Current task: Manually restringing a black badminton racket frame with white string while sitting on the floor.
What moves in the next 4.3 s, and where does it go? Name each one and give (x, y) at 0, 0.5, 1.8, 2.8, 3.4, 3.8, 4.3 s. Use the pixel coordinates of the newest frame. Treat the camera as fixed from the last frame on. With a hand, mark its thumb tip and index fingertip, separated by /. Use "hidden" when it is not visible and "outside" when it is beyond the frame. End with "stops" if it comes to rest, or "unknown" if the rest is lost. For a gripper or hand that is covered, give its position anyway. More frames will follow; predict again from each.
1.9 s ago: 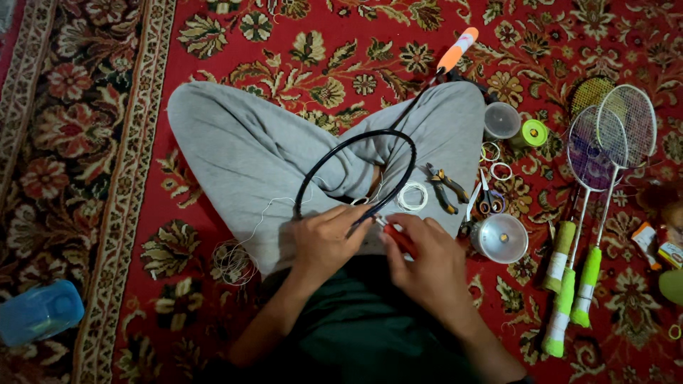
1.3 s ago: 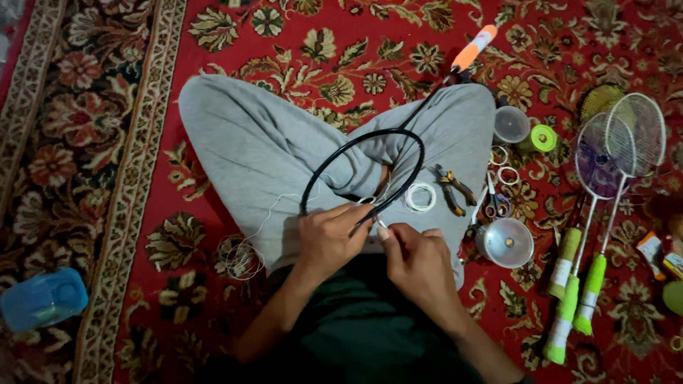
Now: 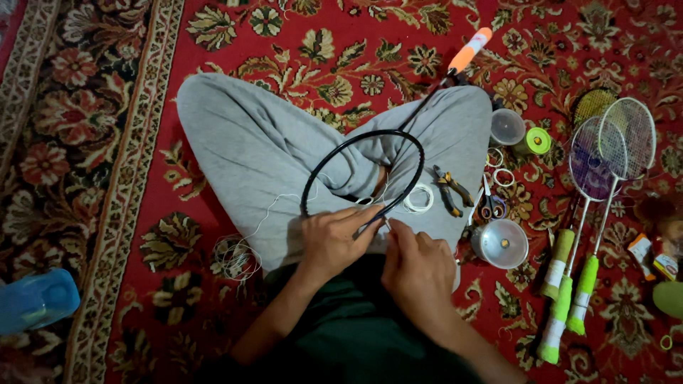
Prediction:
black badminton racket with orange grip: (399, 131) (401, 134) (401, 136) (404, 135) (402, 134) (415, 140) (416, 139)
red-handled stringing awl: (392, 235) (383, 226) (397, 239) (413, 240) (385, 228) (418, 240) (409, 232)
right hand: (392, 238)/(391, 223) (386, 233)/(382, 222) (383, 238)/(398, 233) (400, 240)/(402, 226) (389, 235)/(383, 222) (406, 244)/(414, 226) (399, 235)/(403, 220)

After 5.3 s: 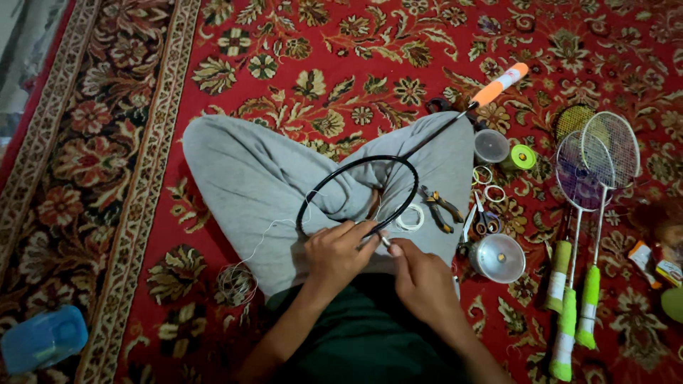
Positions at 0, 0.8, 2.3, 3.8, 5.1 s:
black badminton racket with orange grip: (402, 159) (407, 156) (401, 152) (422, 163) (424, 164)
red-handled stringing awl: (392, 249) (393, 244) (399, 238) (397, 237) (412, 239)
left hand: (378, 229)/(373, 222) (381, 229)/(382, 216) (381, 225)/(379, 213) (385, 226)/(392, 211) (393, 225)/(394, 215)
right hand: (396, 251)/(390, 244) (392, 250)/(394, 234) (389, 238)/(394, 225) (397, 244)/(397, 229) (404, 236)/(408, 224)

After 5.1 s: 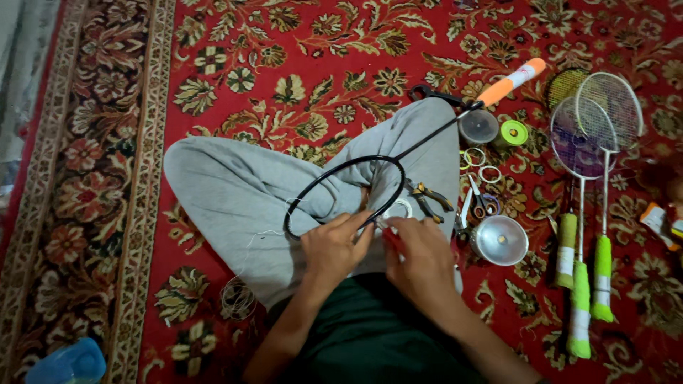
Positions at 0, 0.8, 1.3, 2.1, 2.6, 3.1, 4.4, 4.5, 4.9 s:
red-handled stringing awl: (392, 237) (404, 234) (405, 234) (383, 229) (413, 233) (402, 232) (413, 230) (413, 230) (402, 227)
left hand: (373, 225)/(372, 215) (374, 217)/(364, 211) (374, 220)/(364, 213) (366, 223)/(370, 206) (375, 220)/(373, 201) (374, 219)/(374, 204) (381, 216)/(378, 202) stops
right hand: (384, 235)/(386, 223) (400, 234)/(395, 226) (392, 237)/(391, 219) (382, 240)/(377, 227) (399, 235)/(401, 218) (392, 233)/(394, 217) (401, 229)/(402, 214) (402, 230)/(401, 216) (397, 230)/(394, 218)

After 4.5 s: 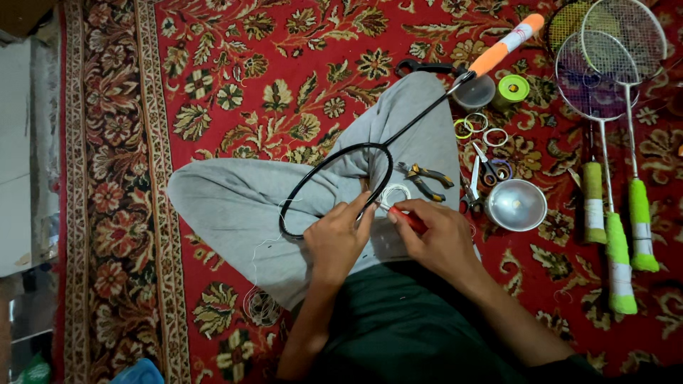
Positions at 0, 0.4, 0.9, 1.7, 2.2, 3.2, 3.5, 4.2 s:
black badminton racket with orange grip: (384, 146) (386, 146) (392, 143) (390, 158) stops
red-handled stringing awl: (404, 217) (397, 215) (389, 214) (403, 222) (396, 226) (411, 223) (410, 224) (392, 219)
right hand: (393, 219)/(390, 205) (392, 218)/(388, 207) (390, 224)/(384, 209) (391, 223)/(389, 211) (389, 233)/(393, 221) (399, 224)/(393, 208) (395, 226)/(392, 210) (392, 234)/(390, 223)

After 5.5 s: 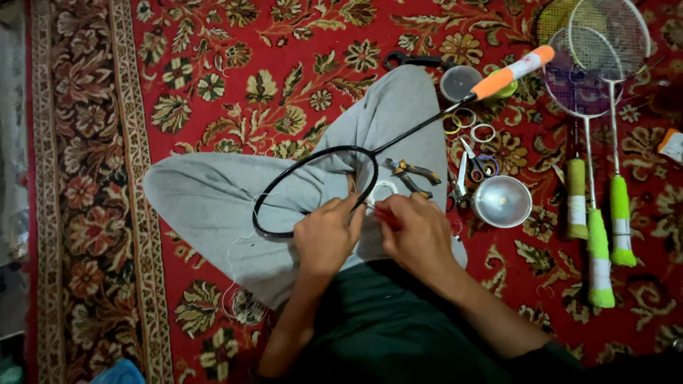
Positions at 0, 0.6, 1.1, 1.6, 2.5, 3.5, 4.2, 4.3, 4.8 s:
black badminton racket with orange grip: (372, 154) (370, 153) (372, 153) (369, 154) (326, 132) (322, 144) (321, 140) (324, 139) (319, 148)
red-handled stringing awl: (383, 214) (380, 215) (392, 216) (371, 215) (381, 229) (375, 225) (378, 225) (377, 224) (348, 227)
left hand: (362, 209)/(358, 196) (361, 212)/(356, 198) (365, 205)/(359, 192) (361, 211)/(360, 198) (347, 216)/(341, 188) (353, 224)/(349, 202) (353, 226)/(344, 199) (355, 225)/(345, 198) (349, 228)/(343, 202)
right hand: (383, 223)/(382, 210) (382, 216)/(377, 218) (382, 218)/(379, 200) (377, 222)/(370, 214) (367, 231)/(370, 215) (366, 229)/(376, 231) (362, 233)/(363, 214) (364, 231)/(365, 213) (350, 231)/(353, 234)

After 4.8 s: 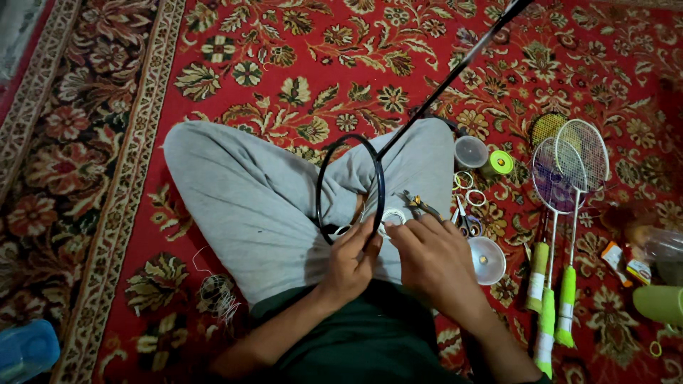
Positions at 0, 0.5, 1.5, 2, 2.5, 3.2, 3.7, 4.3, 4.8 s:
black badminton racket with orange grip: (379, 157) (378, 162) (383, 168) (385, 169) (386, 171) (382, 177) (384, 179) (390, 185) (387, 186)
red-handled stringing awl: (390, 231) (408, 244) (404, 242) (418, 242) (414, 242) (397, 238) (419, 242) (406, 247) (404, 240)
left hand: (380, 235)/(384, 210) (376, 230)/(384, 203) (377, 234)/(380, 211) (378, 235)/(381, 207) (381, 240)/(383, 213) (378, 244)/(382, 219) (375, 245)/(377, 216) (380, 250)/(384, 222) (377, 246)/(381, 221)
right hand: (393, 235)/(391, 239) (400, 253)/(408, 237) (391, 246)/(409, 238) (412, 245)/(416, 234) (401, 244)/(408, 230) (396, 243)/(390, 231) (403, 245)/(410, 230) (396, 243)/(402, 240) (396, 243)/(399, 241)

